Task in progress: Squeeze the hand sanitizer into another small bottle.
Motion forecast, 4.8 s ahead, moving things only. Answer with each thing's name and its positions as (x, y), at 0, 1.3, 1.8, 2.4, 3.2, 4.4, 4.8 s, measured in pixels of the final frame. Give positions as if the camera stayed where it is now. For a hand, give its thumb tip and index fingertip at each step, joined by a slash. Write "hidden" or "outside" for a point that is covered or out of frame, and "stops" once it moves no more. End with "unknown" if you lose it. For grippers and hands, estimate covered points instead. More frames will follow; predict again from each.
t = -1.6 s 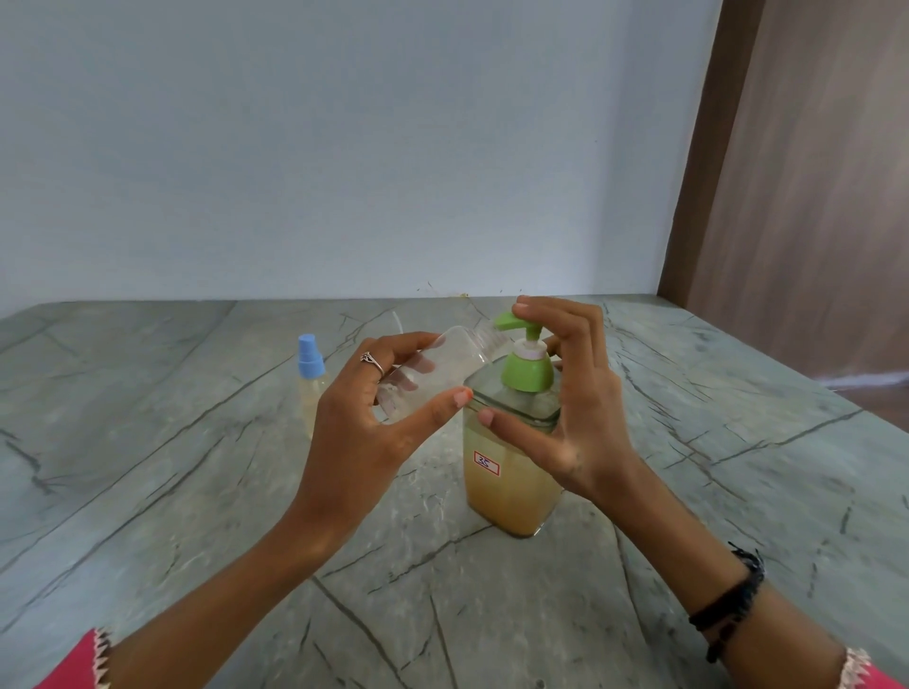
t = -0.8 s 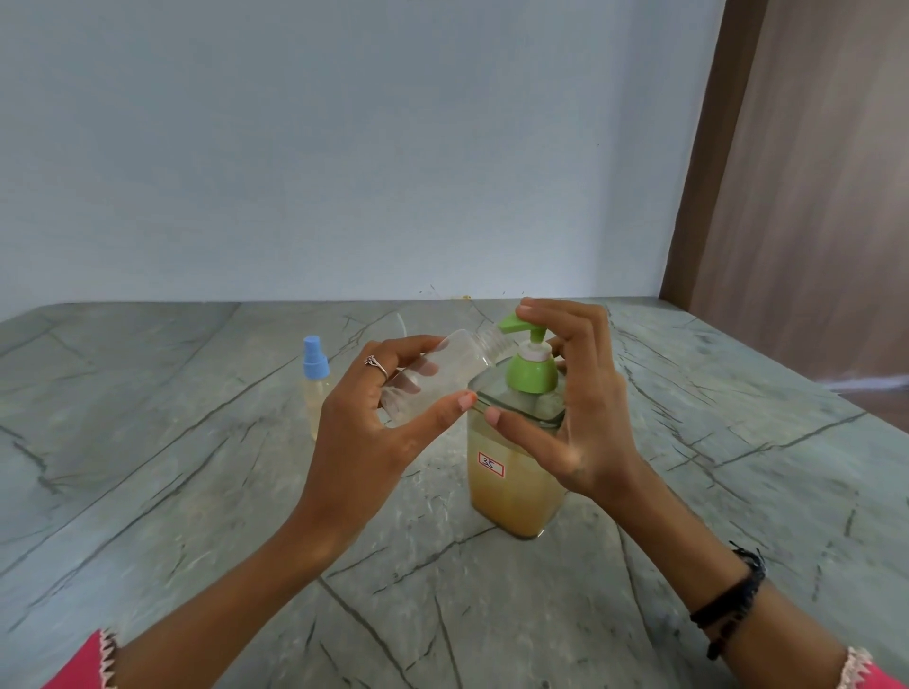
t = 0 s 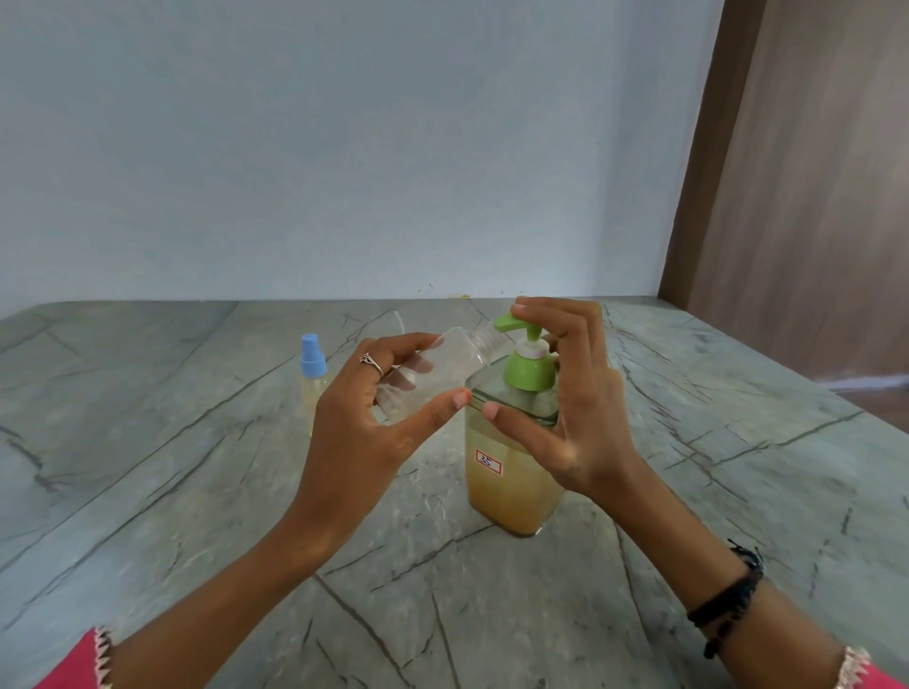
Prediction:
right hand: (483, 393)/(516, 302) (522, 370)/(519, 317) (520, 341)/(552, 274) (557, 326)/(522, 303) (558, 322)/(525, 310) (540, 312)/(513, 313) (519, 331)/(519, 289)

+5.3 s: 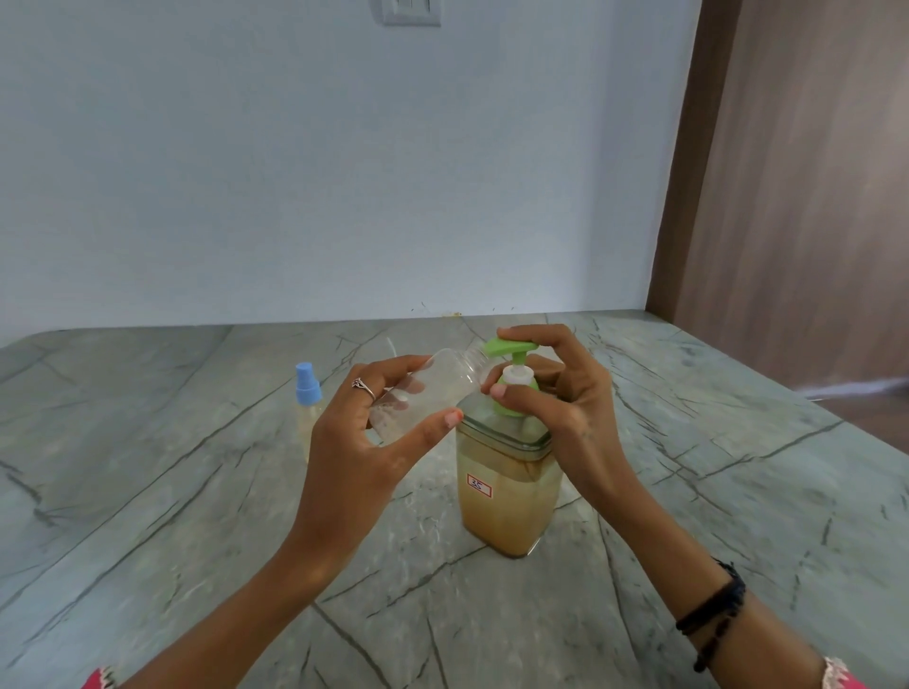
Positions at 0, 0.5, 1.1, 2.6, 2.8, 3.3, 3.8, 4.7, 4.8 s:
right hand: (491, 385)/(498, 337) (489, 384)/(501, 337) (497, 383)/(508, 357) (496, 377)/(494, 356) (495, 378)/(491, 350) (538, 325)/(479, 366) (492, 337)/(480, 374) (492, 337)/(476, 363) (487, 337)/(479, 355)

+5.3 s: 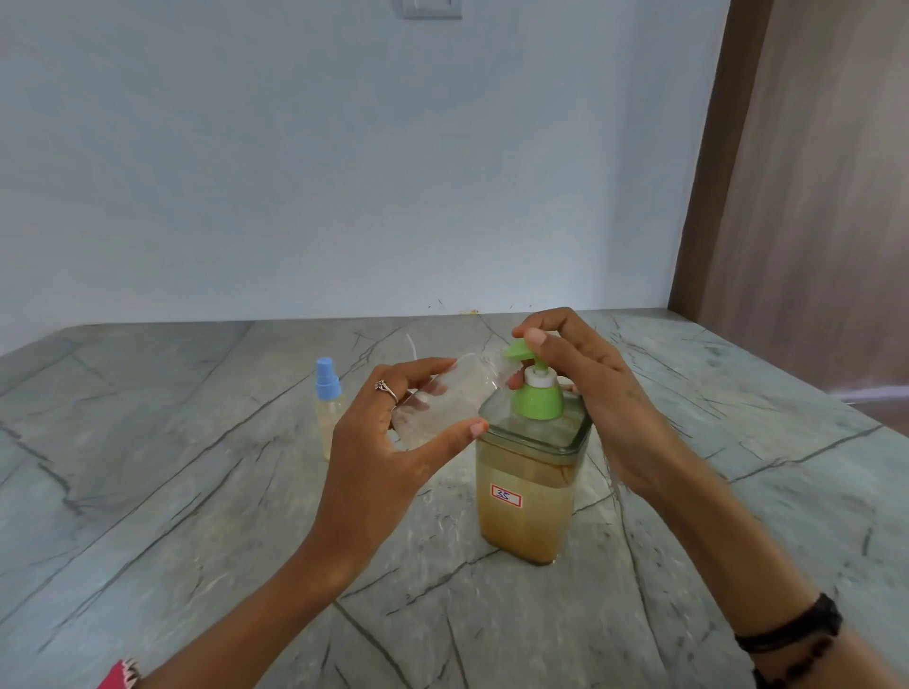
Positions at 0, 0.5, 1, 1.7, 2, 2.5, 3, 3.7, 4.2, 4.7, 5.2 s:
right hand: (531, 333)/(515, 339) (558, 360)/(527, 336) (561, 360)/(531, 339) (547, 366)/(527, 340) (493, 424)/(528, 329) (490, 428)/(528, 337) (489, 428)/(530, 327) (488, 425)/(529, 342) (488, 430)/(529, 325) (491, 428)/(527, 346) (490, 430)/(528, 325)

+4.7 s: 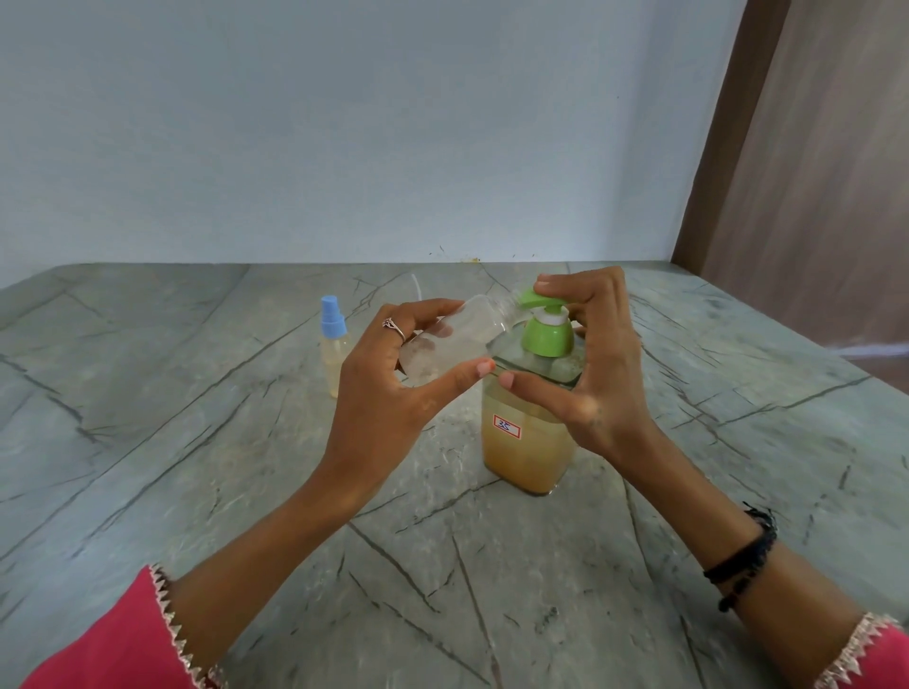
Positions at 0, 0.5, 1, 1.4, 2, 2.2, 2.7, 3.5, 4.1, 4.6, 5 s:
right hand: (503, 362)/(541, 282) (502, 364)/(544, 261) (500, 361)/(541, 282) (501, 362)/(541, 258) (501, 361)/(538, 267) (501, 362)/(539, 266) (500, 359)/(540, 268) (498, 360)/(541, 265) (499, 359)/(540, 280) (502, 361)/(545, 271) (503, 363)/(544, 268)

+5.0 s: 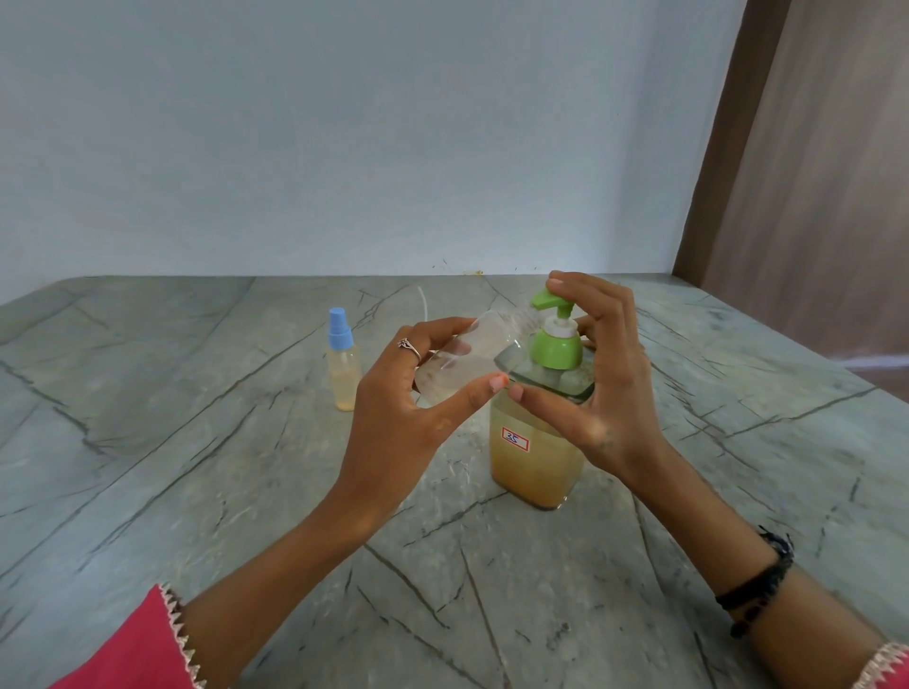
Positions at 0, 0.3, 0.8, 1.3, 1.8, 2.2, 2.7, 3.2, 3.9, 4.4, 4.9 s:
right hand: (511, 374)/(551, 279) (511, 372)/(552, 280) (510, 371)/(545, 295) (510, 376)/(551, 276) (505, 377)/(549, 282) (505, 374)/(546, 296) (509, 376)/(552, 282) (511, 374)/(546, 292) (501, 389)/(551, 274) (503, 372)/(548, 295) (504, 377)/(554, 275)

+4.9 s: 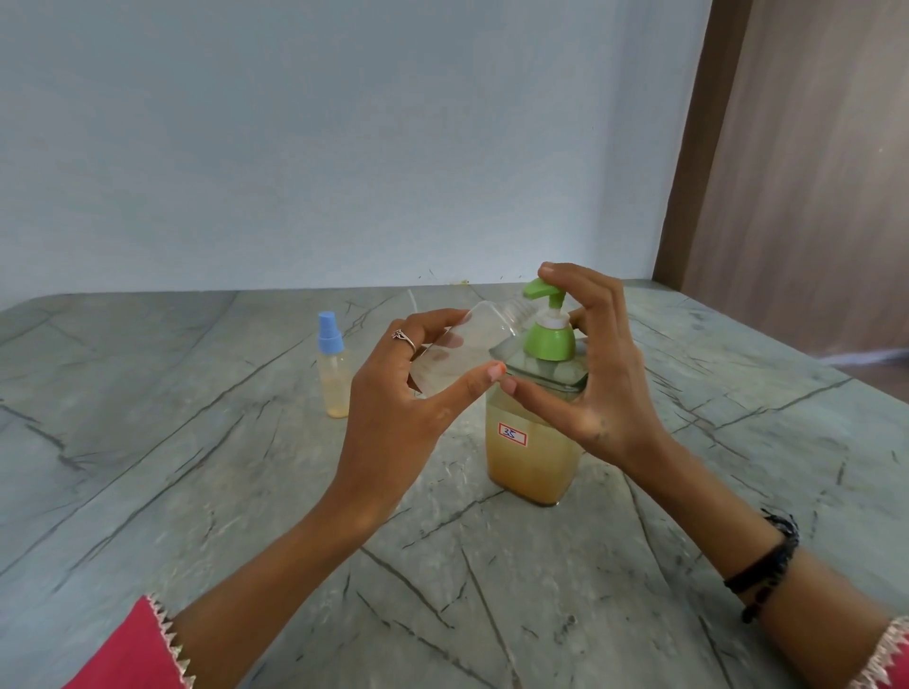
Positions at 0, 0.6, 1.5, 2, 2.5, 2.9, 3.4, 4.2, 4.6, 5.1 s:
right hand: (498, 369)/(543, 267) (498, 363)/(539, 285) (498, 368)/(540, 282) (500, 371)/(544, 263) (496, 366)/(539, 288) (497, 367)/(542, 266) (501, 362)/(540, 273) (503, 362)/(547, 262) (498, 358)/(537, 285) (502, 356)/(545, 263)

